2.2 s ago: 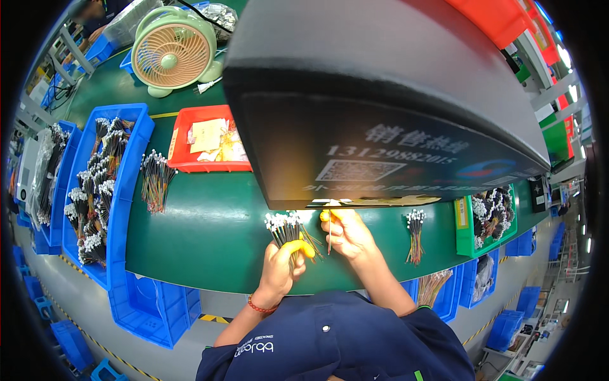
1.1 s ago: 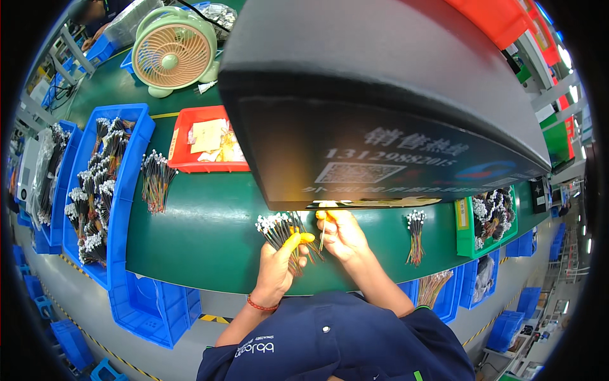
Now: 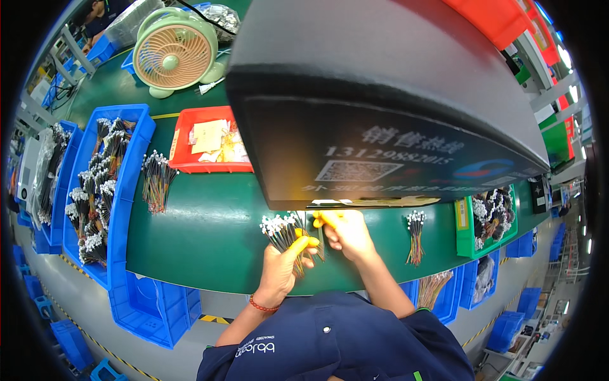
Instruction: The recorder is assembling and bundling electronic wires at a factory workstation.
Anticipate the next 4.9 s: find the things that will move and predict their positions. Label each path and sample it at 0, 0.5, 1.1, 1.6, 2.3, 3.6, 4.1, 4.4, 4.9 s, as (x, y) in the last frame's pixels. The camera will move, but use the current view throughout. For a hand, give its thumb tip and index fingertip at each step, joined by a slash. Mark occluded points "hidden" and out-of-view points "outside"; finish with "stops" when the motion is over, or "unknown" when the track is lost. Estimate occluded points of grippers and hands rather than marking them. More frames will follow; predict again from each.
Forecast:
single wire with white connector: (321, 231) (327, 228) (319, 234) (333, 227) (334, 226) (325, 232) (323, 233) (322, 234) (327, 231)
left hand: (304, 238)/(306, 234) (305, 238)/(308, 235) (299, 239)/(301, 231) (288, 236)/(293, 236) (304, 236)/(305, 233) (300, 235)/(305, 231) (300, 236)/(303, 232) (305, 237)/(306, 230) (300, 236)/(302, 232)
right hand: (324, 217)/(319, 224) (331, 208)/(328, 215) (322, 216)/(319, 224) (329, 208)/(326, 216) (333, 206)/(329, 214) (325, 210)/(322, 219) (322, 215)/(320, 225) (323, 213)/(320, 222) (317, 217)/(314, 223)

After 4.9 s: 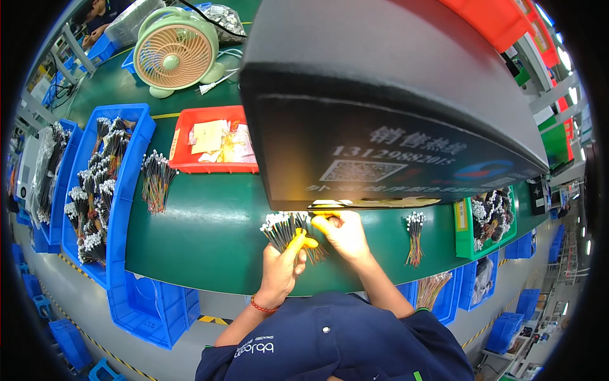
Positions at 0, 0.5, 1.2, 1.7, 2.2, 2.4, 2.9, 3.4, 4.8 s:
right hand: (318, 218)/(314, 224) (328, 208)/(326, 217) (329, 207)/(324, 218) (315, 223)/(310, 216) (329, 205)/(324, 210) (328, 204)/(324, 208) (329, 207)/(325, 216) (310, 229)/(310, 225) (332, 207)/(328, 213)

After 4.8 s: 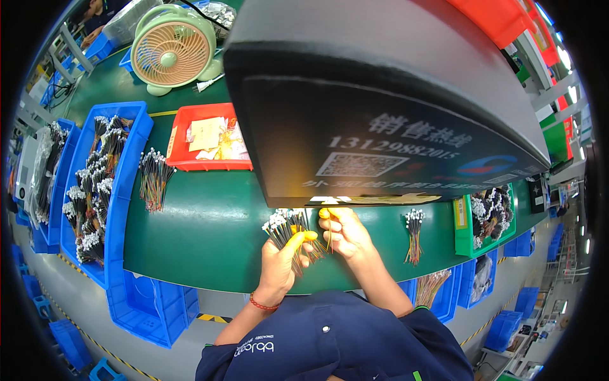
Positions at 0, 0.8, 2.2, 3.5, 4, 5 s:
right hand: (330, 205)/(326, 211) (333, 202)/(330, 212) (326, 206)/(324, 213) (313, 226)/(310, 219) (330, 206)/(323, 213) (330, 203)/(325, 209)

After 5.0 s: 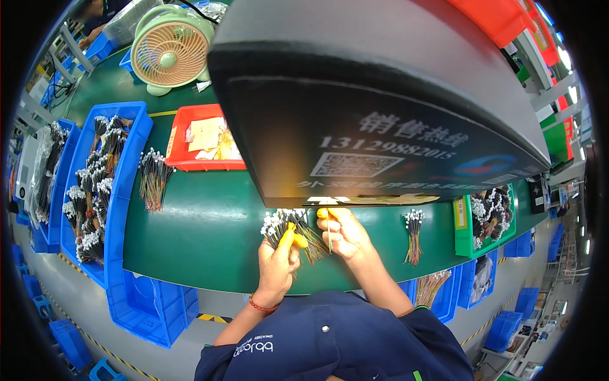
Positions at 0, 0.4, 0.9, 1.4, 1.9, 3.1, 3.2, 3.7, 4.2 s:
single wire with white connector: (328, 227) (312, 230) (328, 226) (311, 229) (320, 230) (321, 228) (327, 227) stops
left hand: (289, 231)/(294, 232) (297, 234)/(304, 230) (296, 234)/(300, 233) (300, 235)/(304, 230) (297, 235)/(299, 231) (298, 235)/(299, 231) (296, 234)/(300, 232) (303, 238)/(306, 234) (293, 233)/(298, 233)
right hand: (329, 203)/(324, 209) (316, 217)/(315, 223) (330, 203)/(326, 212) (318, 214)/(312, 218) (322, 211)/(316, 219) (323, 211)/(319, 217) (325, 205)/(320, 212) (307, 230)/(307, 226) (329, 209)/(321, 218)

